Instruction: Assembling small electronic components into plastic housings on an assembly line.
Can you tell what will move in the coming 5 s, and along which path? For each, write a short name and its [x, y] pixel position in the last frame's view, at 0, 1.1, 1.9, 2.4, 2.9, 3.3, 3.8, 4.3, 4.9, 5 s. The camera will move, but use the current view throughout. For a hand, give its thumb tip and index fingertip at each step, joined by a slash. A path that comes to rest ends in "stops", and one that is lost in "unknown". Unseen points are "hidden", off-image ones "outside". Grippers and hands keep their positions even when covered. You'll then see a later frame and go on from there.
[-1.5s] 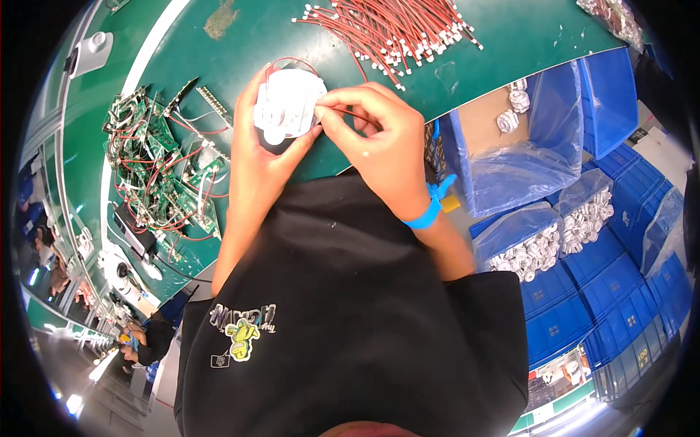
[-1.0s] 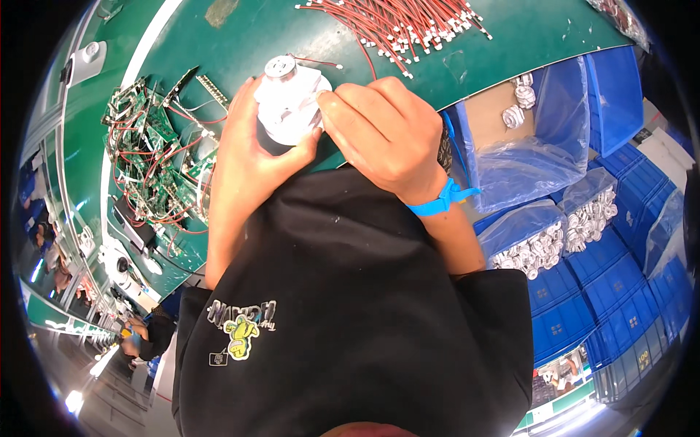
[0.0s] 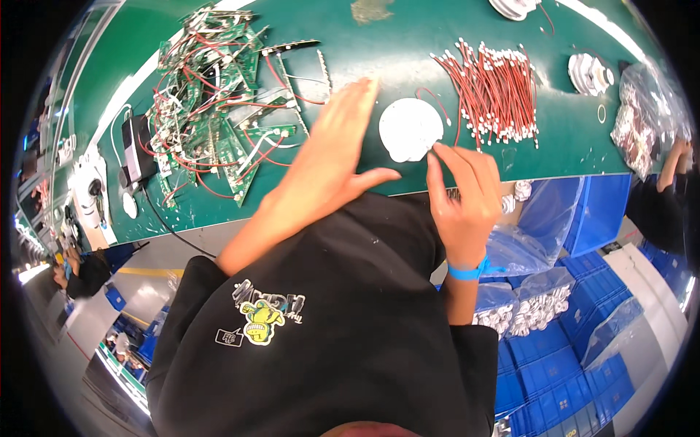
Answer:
green circuit boards with linking wires: hidden [290, 65] [279, 110] [347, 165] [355, 174] [367, 176] [380, 175] [371, 173] [375, 169] [377, 169]
red wire with white connectors: [455, 137] [447, 156] stops
left hand: [385, 162]/[374, 80] [263, 45]/[272, 27] [204, 55]/[269, 46] [328, 96]/[366, 115] [346, 97]/[380, 102] [363, 111]/[383, 111] [366, 117]/[383, 120] [368, 125]/[386, 118] [370, 130]/[388, 116] [371, 126]/[392, 111]
right hand: [439, 162]/[444, 148] [447, 111]/[451, 94] [472, 130]/[460, 103] [443, 138]/[440, 114] [413, 149]/[415, 135] [393, 141]/[393, 130] [398, 140]/[406, 129] [401, 141]/[407, 133] [394, 151]/[407, 131] [403, 150]/[415, 123]

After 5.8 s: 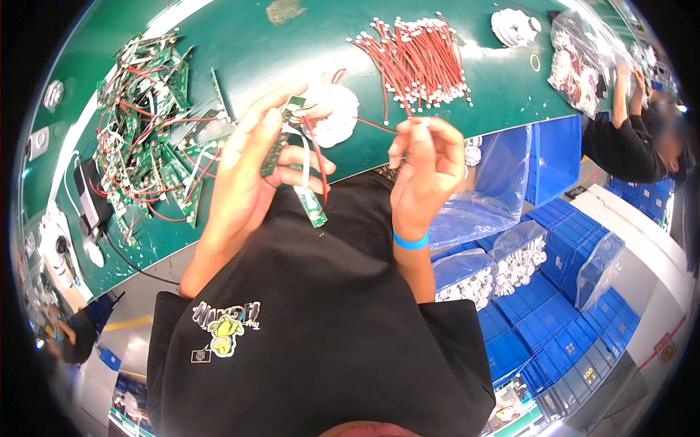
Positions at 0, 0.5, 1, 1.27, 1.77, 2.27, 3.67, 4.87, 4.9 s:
white round plastic housing: [331, 115] [331, 115] [331, 115] [331, 115] [329, 106] [54, 119] stops
white round plastic housing: hidden hidden [144, 6] [144, 6] [144, 6] [144, 6] [311, 132] [309, 114] [309, 114]
green circuit boards with linking wires: [302, 162] [310, 169] [312, 177] [307, 180] [342, 115] outside hidden hidden hidden
red wire with white connectors: [380, 127] [348, 124] [353, 123] [351, 116] hidden hidden hidden hidden hidden
red wire with white connectors: hidden hidden hidden hidden hidden hidden [382, 148] [360, 138] [360, 138]
left hand: [268, 106]/[298, 89] [292, 127]/[317, 103] [299, 132]/[320, 107] [298, 132]/[319, 109] [348, 143]/[352, 63] unknown
right hand: [404, 133]/[414, 120] [333, 142]/[331, 126] [330, 143]/[338, 130] [327, 140]/[334, 128] [376, 129]/[375, 97] [391, 97]/[401, 89] [350, 120]/[349, 104] [338, 136]/[356, 98] [344, 140]/[367, 96]

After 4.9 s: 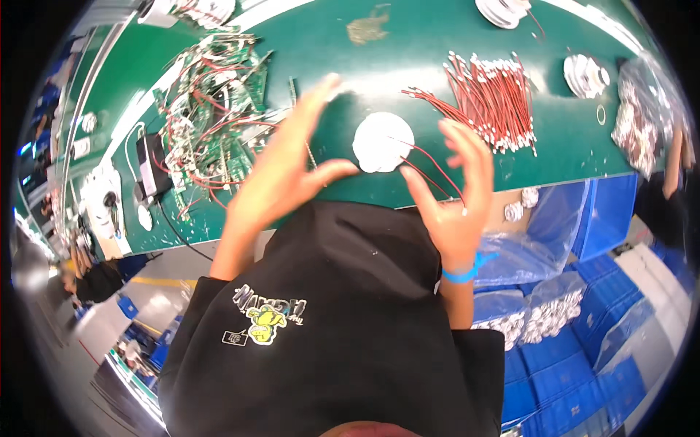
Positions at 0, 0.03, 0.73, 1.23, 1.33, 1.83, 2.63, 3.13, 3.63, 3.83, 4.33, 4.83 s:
green circuit boards with linking wires: hidden hidden [263, 66] [275, 76] [278, 53] [325, 15] [344, 105] [340, 113] [361, 124] [359, 127] [356, 124] [362, 130]
left hand: [345, 159]/[336, 90] [321, 148]/[314, 84] [265, 54]/[263, 52] [211, 32]/[224, 26] [233, 31]/[246, 24] [312, 61]/[328, 35] [313, 115]/[319, 67] [336, 135]/[345, 91] [349, 137]/[361, 101] [346, 130]/[358, 97] stops
right hand: [406, 165]/[427, 132] [411, 171]/[438, 133] [452, 184]/[478, 174] [433, 158]/[442, 153] [425, 160]/[436, 153] [414, 158]/[421, 146] [394, 143]/[402, 131] [361, 125]/[367, 121] [372, 135]/[372, 124] [372, 130]/[374, 123] [374, 130]/[377, 122] [378, 132]/[383, 125]

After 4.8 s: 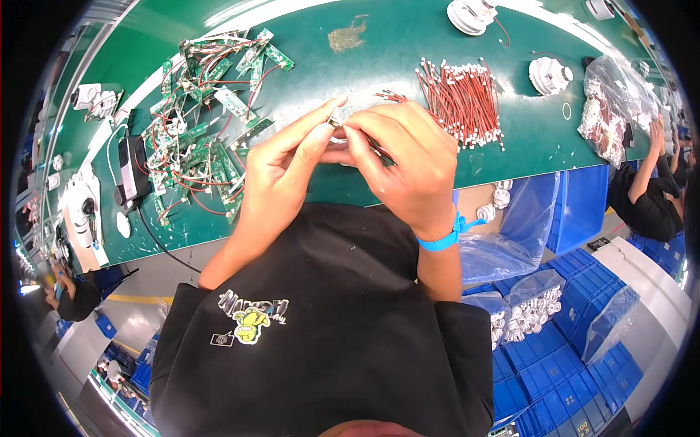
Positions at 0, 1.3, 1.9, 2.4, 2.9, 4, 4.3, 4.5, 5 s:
white round plastic housing: [355, 129] [355, 129] [355, 129] [355, 129] [355, 129] [355, 129] [355, 129] [355, 129] [354, 145]
green circuit boards with linking wires: [341, 129] [331, 171] [336, 176] [338, 175] [337, 168] [333, 195] [339, 199] [341, 200] [345, 143]
red wire with white connectors: hidden hidden hidden hidden hidden [381, 143] [386, 145] [391, 139] [394, 134]
left hand: [325, 131]/[339, 99] [295, 126]/[325, 111] [307, 135]/[329, 116] [313, 137]/[331, 116] [301, 124]/[323, 103] [319, 143]/[346, 123] [327, 150]/[349, 126] [328, 149]/[348, 125] [371, 177]/[368, 111]
right hand: [356, 130]/[361, 122] [346, 140]/[351, 130] [340, 148]/[347, 135] [342, 144]/[344, 134] [376, 147]/[404, 112] [355, 161]/[356, 153] [357, 164]/[358, 153] [356, 161]/[360, 149] [393, 161]/[411, 131]

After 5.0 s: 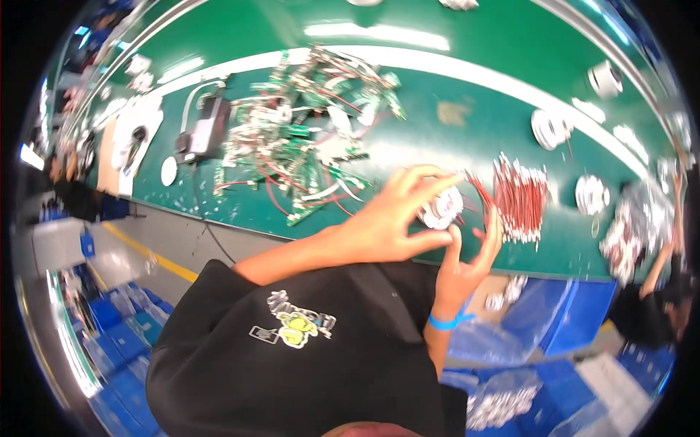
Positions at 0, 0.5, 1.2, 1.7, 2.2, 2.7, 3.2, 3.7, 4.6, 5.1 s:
white round plastic housing: [440, 205] [425, 19] [253, 38] stops
white round plastic housing: hidden outside outside outside outside [501, 199] [569, 222] [568, 213] [577, 236] [424, 211]
white round plastic housing: [459, 3] [459, 3] [459, 3] [459, 3] outside [527, 116] [519, 126] [519, 120] stops
green circuit boards with linking wires: [435, 201] [436, 7] [383, 12] [383, 12] [383, 12] [383, 12] [383, 12] [383, 12] [383, 12] hidden
red wire with white connectors: [470, 208] [463, 5] hidden hidden hidden hidden hidden hidden hidden hidden
left hand: [436, 235]/[456, 181] [446, 63]/[429, 2] [263, 3]/outside outside outside [515, 97]/[513, 109] [506, 124]/[517, 107] [179, 93]/[171, 94] [295, 104]/[305, 74] [233, 216]/[234, 247]
right hand: [454, 228]/[476, 209] [439, 209]/[437, 198] [417, 231]/[415, 222] [410, 220]/[410, 212] [411, 204]/[416, 190] [480, 204]/[513, 173] [565, 217]/[593, 235] [551, 270]/[567, 269] [568, 230]/[588, 236] [403, 229]/[446, 186]

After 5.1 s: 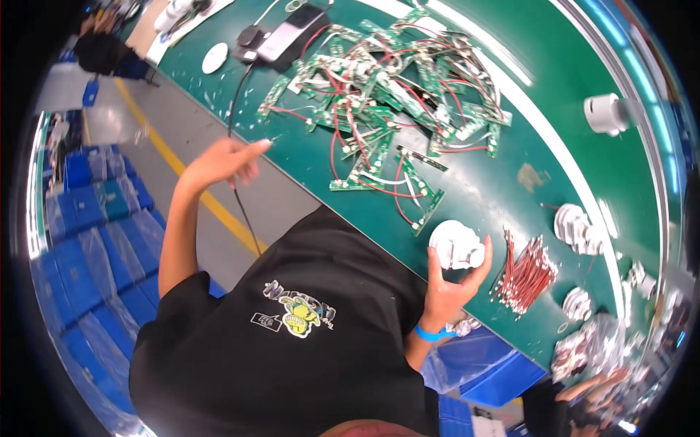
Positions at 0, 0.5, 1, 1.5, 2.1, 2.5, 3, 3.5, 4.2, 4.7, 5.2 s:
white round plastic housing: [456, 245] [459, 236] [441, 210] [457, 229] [458, 232] [492, 223] [484, 224] [482, 220] [485, 232] [488, 246] [488, 246]
green circuit boards with linking wires: hidden hidden hidden hidden hidden hidden hidden hidden hidden [487, 83] [473, 103]
red wire with white connectors: hidden hidden hidden hidden hidden [477, 276] [480, 264] [476, 261] [483, 255] [471, 280] [469, 285]
left hand: [268, 146]/[249, 175] [262, 159]/[272, 162] [298, 206]/[296, 210] [432, 242]/[484, 213] [438, 258]/[490, 226] [456, 244]/[504, 192] [468, 236]/[507, 205] [466, 234]/[500, 200] [467, 245]/[501, 217] [481, 121]/[497, 102] [481, 94]/[490, 91]
right hand: [430, 249]/[487, 236] [434, 239]/[491, 228] [448, 252]/[467, 239] [474, 262]/[485, 258] [566, 315]/[570, 315] [474, 269]/[481, 260] [482, 247]/[489, 251] [478, 245]/[482, 251] [478, 248]/[485, 254] [478, 274]/[484, 269] [485, 287]/[495, 281]

